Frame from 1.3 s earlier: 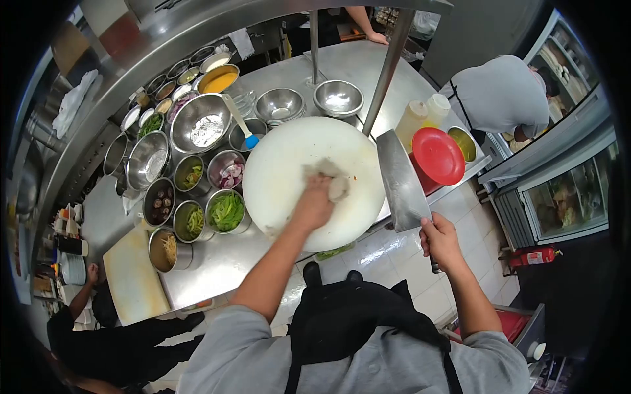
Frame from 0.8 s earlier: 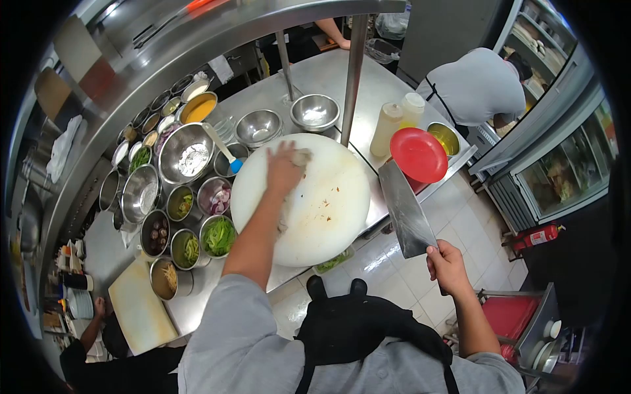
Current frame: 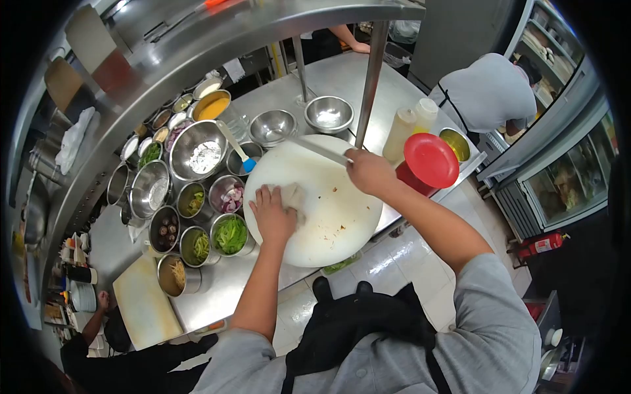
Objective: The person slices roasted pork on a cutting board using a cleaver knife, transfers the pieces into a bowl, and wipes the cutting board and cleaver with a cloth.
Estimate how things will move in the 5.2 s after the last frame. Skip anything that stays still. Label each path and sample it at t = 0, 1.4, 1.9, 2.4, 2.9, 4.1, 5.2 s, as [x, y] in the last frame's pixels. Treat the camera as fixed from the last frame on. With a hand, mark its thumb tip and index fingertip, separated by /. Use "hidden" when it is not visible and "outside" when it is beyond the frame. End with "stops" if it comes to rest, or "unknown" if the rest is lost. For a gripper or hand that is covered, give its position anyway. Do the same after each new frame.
steel cleaver: [327, 154] [343, 250] [359, 307] outside outside outside outside
beige wiping cloth: [287, 200] [261, 196] [299, 212] [326, 210] [320, 214] [320, 214] [343, 160]
left hand: [292, 209]/[276, 189] [254, 207]/[250, 186] [291, 226]/[304, 208] [344, 238]/[353, 213] outside [352, 283]/[355, 255] [370, 178]/[362, 169]
right hand: [355, 164]/[349, 157] [367, 254]/[381, 263] [373, 324]/[377, 339] outside outside outside outside

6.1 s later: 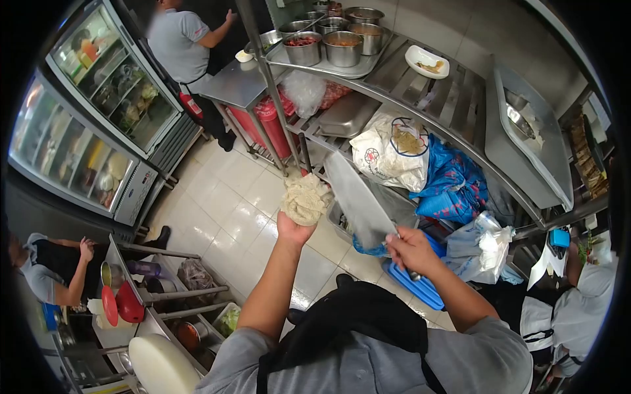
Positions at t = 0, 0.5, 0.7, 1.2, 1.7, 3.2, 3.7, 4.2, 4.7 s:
steel cleaver: [363, 209] [362, 216] [376, 237] [239, 273] [126, 328] [144, 365] stops
beige wiping cloth: [306, 198] [330, 189] [286, 221] outside [160, 370] outside hidden hidden hidden
left hand: [292, 193]/[306, 180] [310, 186]/[326, 175] [262, 218]/[276, 205] outside [154, 371]/[150, 366] outside [88, 339]/[92, 357] [96, 357]/[103, 368] [97, 364]/[109, 374]
right hand: [383, 238]/[385, 240] [394, 253]/[377, 235] [403, 263]/[388, 246] [278, 277]/[255, 270] [143, 327]/[129, 329] [182, 231]/[171, 228] [139, 240]/[136, 241] [141, 229]/[142, 228] [128, 218]/[129, 217]

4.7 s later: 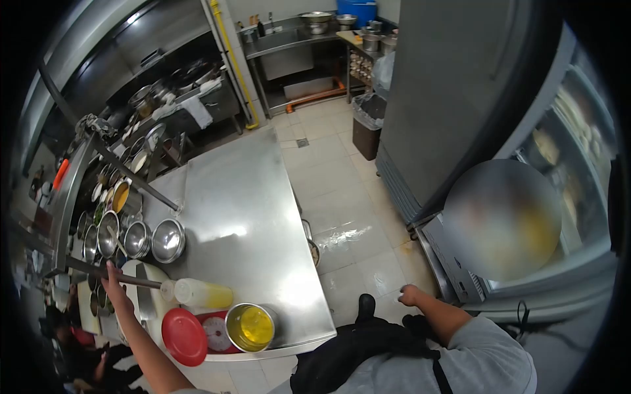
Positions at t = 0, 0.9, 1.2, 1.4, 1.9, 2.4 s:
squeeze bottle of yellow oil: [204, 295] [204, 295] [204, 295] [204, 295] [230, 262] [208, 299]
left hand: [109, 257]/[111, 260] [103, 271]/[104, 284] [124, 272]/[109, 292] [161, 251]/[142, 256] [234, 234]/[211, 228] [192, 255]/[172, 279]
right hand: [399, 302]/[404, 297] [389, 204]/[391, 200] [384, 165]/[385, 163] [367, 148]/[366, 148] [321, 124]/[320, 125] [369, 144]/[367, 141]

